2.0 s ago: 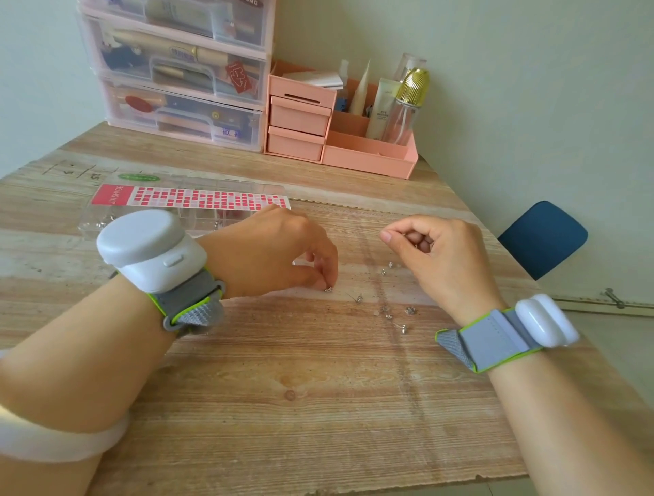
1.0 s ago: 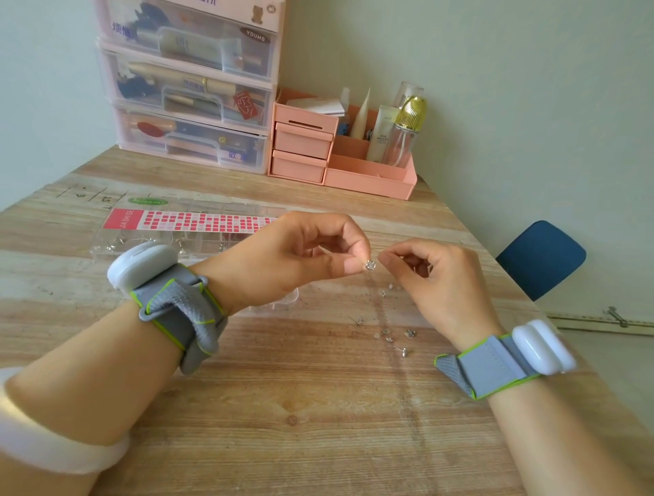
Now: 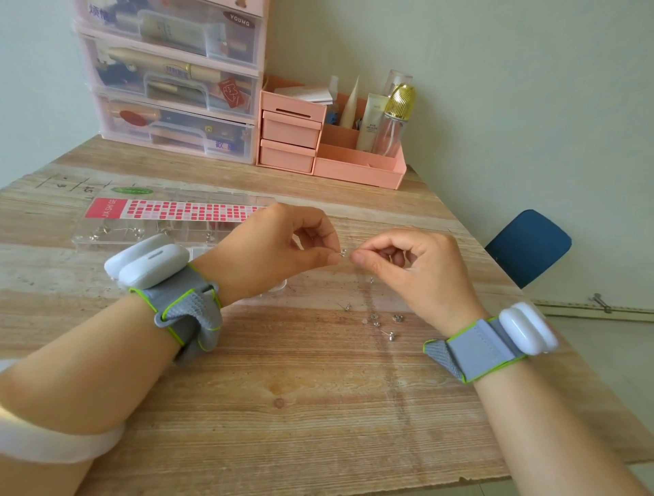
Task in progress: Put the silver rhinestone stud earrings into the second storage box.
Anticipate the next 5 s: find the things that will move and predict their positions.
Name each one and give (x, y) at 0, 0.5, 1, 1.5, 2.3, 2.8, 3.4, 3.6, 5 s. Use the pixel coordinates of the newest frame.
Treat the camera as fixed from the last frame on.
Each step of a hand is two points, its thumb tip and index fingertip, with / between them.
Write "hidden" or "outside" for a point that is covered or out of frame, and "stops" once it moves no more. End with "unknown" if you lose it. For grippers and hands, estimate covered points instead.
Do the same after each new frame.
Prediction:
silver rhinestone stud earring: (343, 254) (339, 256) (340, 259) (337, 256) (336, 253) (334, 251) (324, 237) (323, 237) (335, 224)
silver rhinestone stud earring: (391, 335) (391, 335) (391, 335) hidden hidden hidden hidden (348, 256) (349, 219)
left hand: (342, 257)/(341, 255) (338, 252)/(339, 256) (341, 256)/(341, 259) (337, 253)/(337, 258) (334, 250)/(333, 253) (334, 246)/(334, 252) (322, 233)/(323, 238) (320, 231)/(322, 235) (336, 228)/(334, 228)
right hand: (350, 255)/(352, 257) (361, 271)/(364, 275) (370, 326)/(372, 317) (350, 318)/(358, 312) (358, 299)/(352, 298) (337, 303)/(336, 301) (341, 264)/(331, 263) (341, 272)/(330, 255) (334, 234)/(331, 216)

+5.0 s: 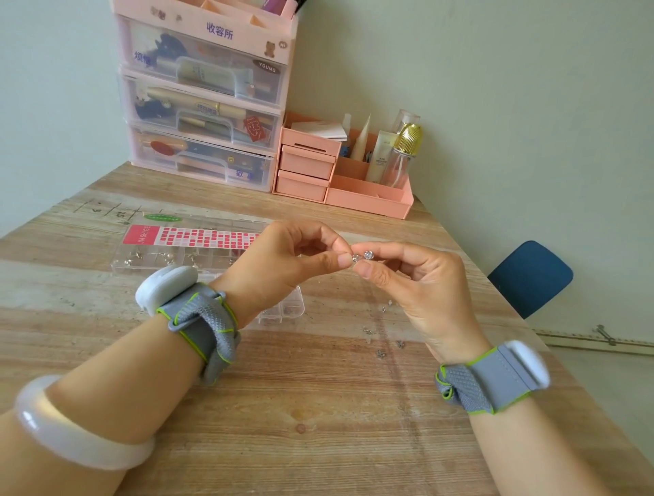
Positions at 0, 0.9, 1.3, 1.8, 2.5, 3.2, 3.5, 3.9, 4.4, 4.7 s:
silver rhinestone stud earring: (355, 259) (345, 268) (351, 266) (341, 275) (336, 273) (206, 295) (183, 309) (169, 303) hidden hidden
silver rhinestone stud earring: (369, 255) (365, 264) (372, 262) (361, 274) (357, 272) (224, 287) (192, 302) hidden hidden hidden
left hand: (357, 262)/(353, 262) (348, 271)/(345, 269) (354, 270)/(347, 267) (345, 258)/(338, 257) (314, 251)/(307, 252) (180, 307)/(193, 293) (182, 291)/(193, 284) (185, 278)/(193, 279) stops
right hand: (355, 269)/(352, 252) (350, 273)/(349, 268) (353, 273)/(350, 263) (348, 278)/(343, 267) (343, 280)/(341, 267) (210, 300)/(205, 290) (180, 302)/(184, 299) (166, 292)/(162, 290) (192, 285)/(182, 291) (200, 298)/(162, 307)

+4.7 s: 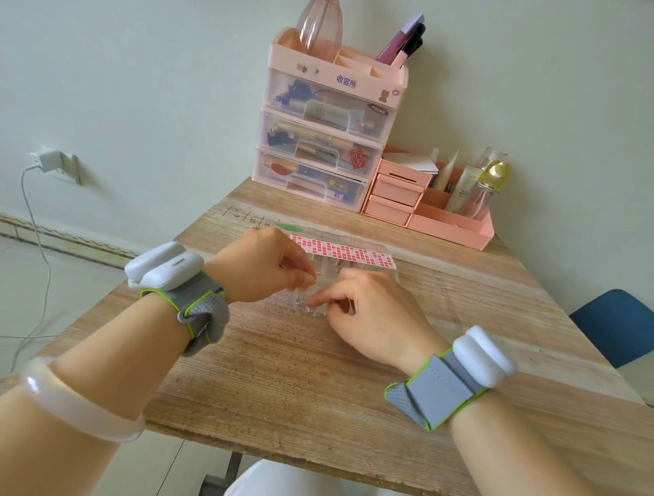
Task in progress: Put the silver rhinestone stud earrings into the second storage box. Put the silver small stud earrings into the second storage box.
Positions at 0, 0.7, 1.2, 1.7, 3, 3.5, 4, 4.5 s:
small clear compartment box: (319, 302) (319, 302) (319, 302) (319, 302) (340, 310) (321, 329) (338, 327) (364, 310)
left hand: (315, 279)/(320, 280) (313, 276)/(321, 276) (316, 276)/(322, 277) (308, 310)/(322, 298) (352, 333)/(351, 277) (337, 294)/(346, 263) (384, 353)/(373, 284) (392, 324)/(410, 294)
right hand: (331, 297)/(300, 298) (326, 292)/(292, 287) (328, 297)/(296, 300) (351, 284)/(329, 293) (385, 301)/(369, 291) (357, 339)/(362, 345) (426, 302)/(414, 308) (475, 301)/(465, 305)

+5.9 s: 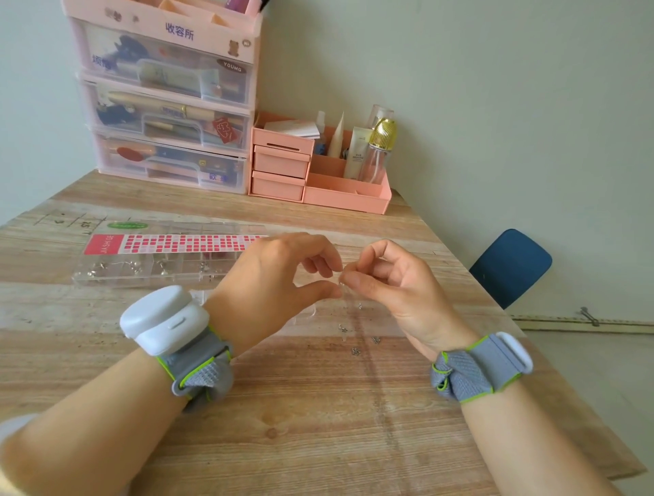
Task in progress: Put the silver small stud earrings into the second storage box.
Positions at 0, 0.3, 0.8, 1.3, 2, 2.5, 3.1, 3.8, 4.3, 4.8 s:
small silver square stud earring: (341, 280) (340, 277) hidden hidden (318, 270) (319, 272) (321, 273) stops
left hand: (343, 293)/(339, 269) (357, 287)/(341, 276) (346, 272)/(337, 266) (327, 267)/(327, 258) (319, 272)/(327, 265) (318, 277)/(327, 264) (325, 278)/(334, 248) (324, 281)/(334, 274) stops
right hand: (343, 279)/(359, 267) (337, 282)/(353, 272) (367, 256)/(378, 251) (385, 262)/(388, 266) (357, 290)/(361, 294) (338, 323)/(338, 317) (347, 309)/(341, 308) (410, 275)/(401, 273) (400, 299)/(386, 300) (388, 299)/(383, 297)

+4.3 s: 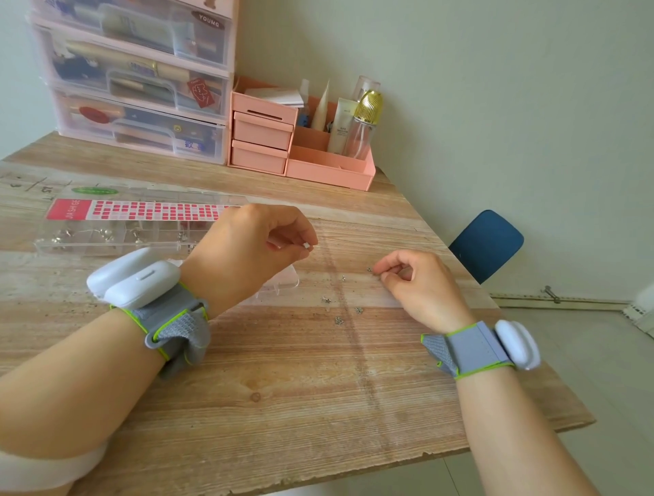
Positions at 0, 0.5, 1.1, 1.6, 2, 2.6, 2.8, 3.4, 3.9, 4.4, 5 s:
small silver square stud earring: (308, 245) (307, 245) (310, 238) (305, 231) (306, 235) (310, 249) (303, 262) hidden hidden hidden hidden
small silver square stud earring: (372, 272) (372, 273) (336, 228) (311, 223) (312, 225) (313, 240) (306, 253) hidden hidden hidden hidden
left hand: (307, 252)/(317, 245) (307, 251)/(317, 244) (315, 248)/(310, 238) (316, 238)/(305, 231) (318, 245)/(307, 235) (307, 274)/(299, 262) (294, 250)/(292, 256) (290, 244)/(288, 250) (273, 229)/(280, 246) (274, 229)/(282, 247) (277, 227)/(289, 243)
right hand: (383, 272)/(369, 273) (371, 272)/(366, 270) (340, 237)/(340, 238) (316, 231)/(316, 230) (312, 238)/(317, 230) (313, 252)/(321, 246) (307, 265)/(316, 258) (284, 274)/(297, 271) (314, 273)/(283, 282) (315, 272)/(284, 284) (377, 247)/(369, 246)

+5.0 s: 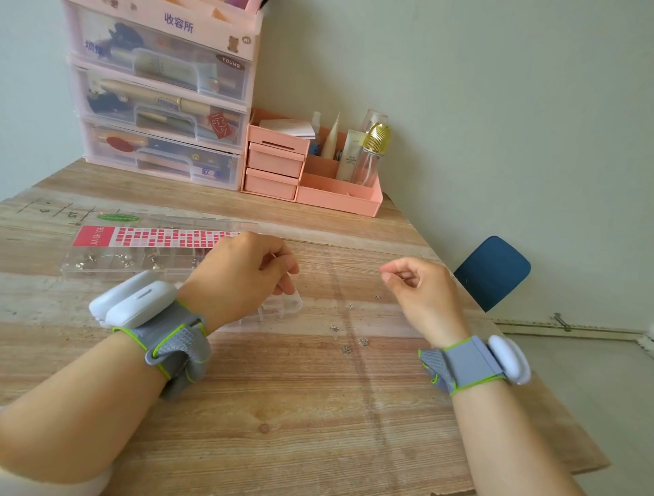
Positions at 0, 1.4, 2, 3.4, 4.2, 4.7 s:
small silver stud earring: (378, 297) (343, 273) (375, 250) (356, 253) (303, 286) hidden
small silver stud earring: (350, 306) (350, 306) (350, 306) (325, 268) hidden hidden
left hand: (288, 255)/(299, 271) (332, 284)/(329, 273) (327, 284)/(330, 282) (314, 283)/(334, 270) (279, 241)/(281, 244) (265, 252)/(267, 258)
right hand: (385, 275)/(376, 274) (345, 279)/(338, 278) (374, 259)/(375, 261) (352, 262)/(359, 264) (309, 284)/(310, 289) (278, 307)/(284, 309)

